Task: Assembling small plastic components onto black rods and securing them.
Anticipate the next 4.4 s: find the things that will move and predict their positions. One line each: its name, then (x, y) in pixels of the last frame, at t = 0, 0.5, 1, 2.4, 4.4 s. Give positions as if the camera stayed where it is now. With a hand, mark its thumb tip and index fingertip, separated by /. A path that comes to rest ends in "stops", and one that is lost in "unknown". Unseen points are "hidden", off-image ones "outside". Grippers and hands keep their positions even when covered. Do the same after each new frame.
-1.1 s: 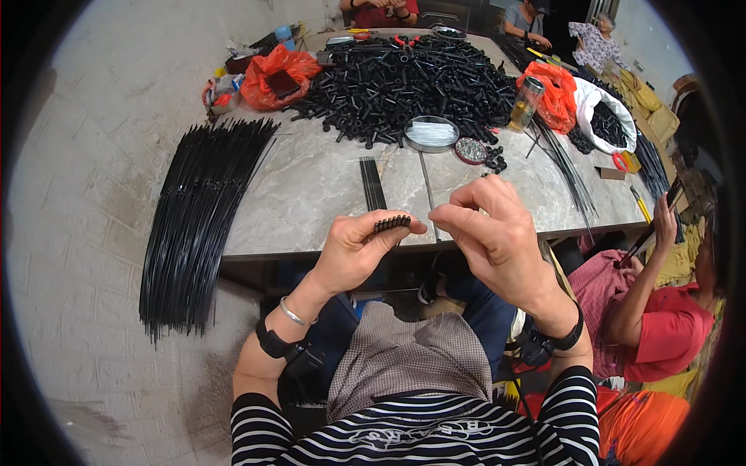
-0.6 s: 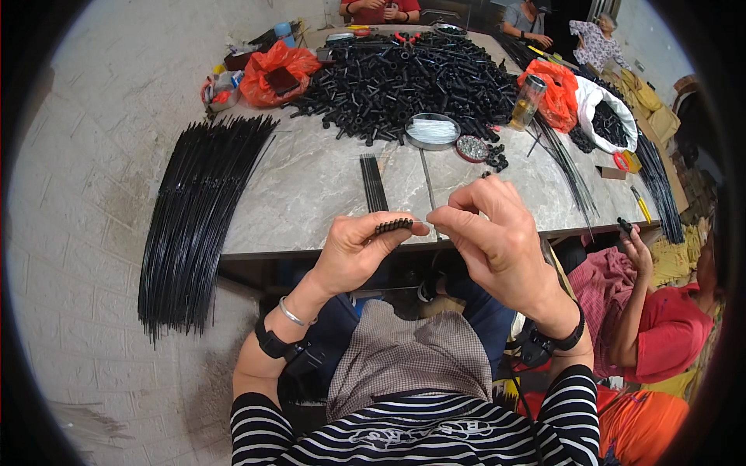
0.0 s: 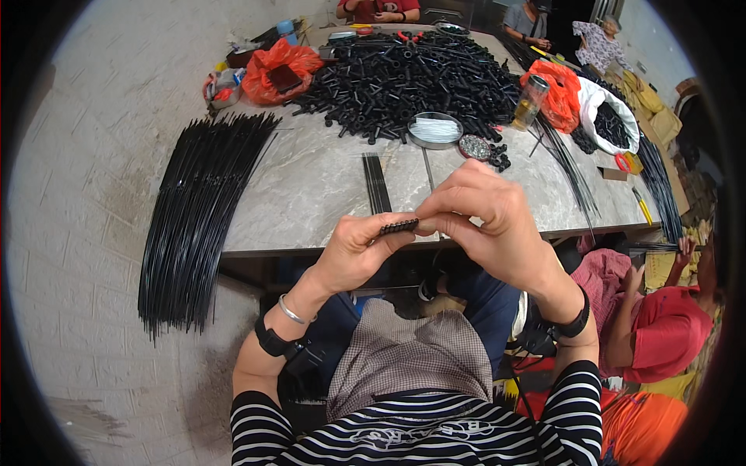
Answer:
bundle of black rods: (381, 203) (380, 201) (384, 192) (397, 250) (323, 211)
thin silver wire: hidden hidden hidden (402, 287) (295, 259)
left hand: (406, 237)/(420, 218) (404, 238)/(416, 214) (403, 250)/(412, 234) (443, 295)/(446, 274) (377, 199)/(385, 169)
right hand: (436, 224)/(430, 212) (424, 226)/(415, 212) (402, 246)/(382, 229) (403, 287)/(391, 235) (451, 310)/(445, 280)

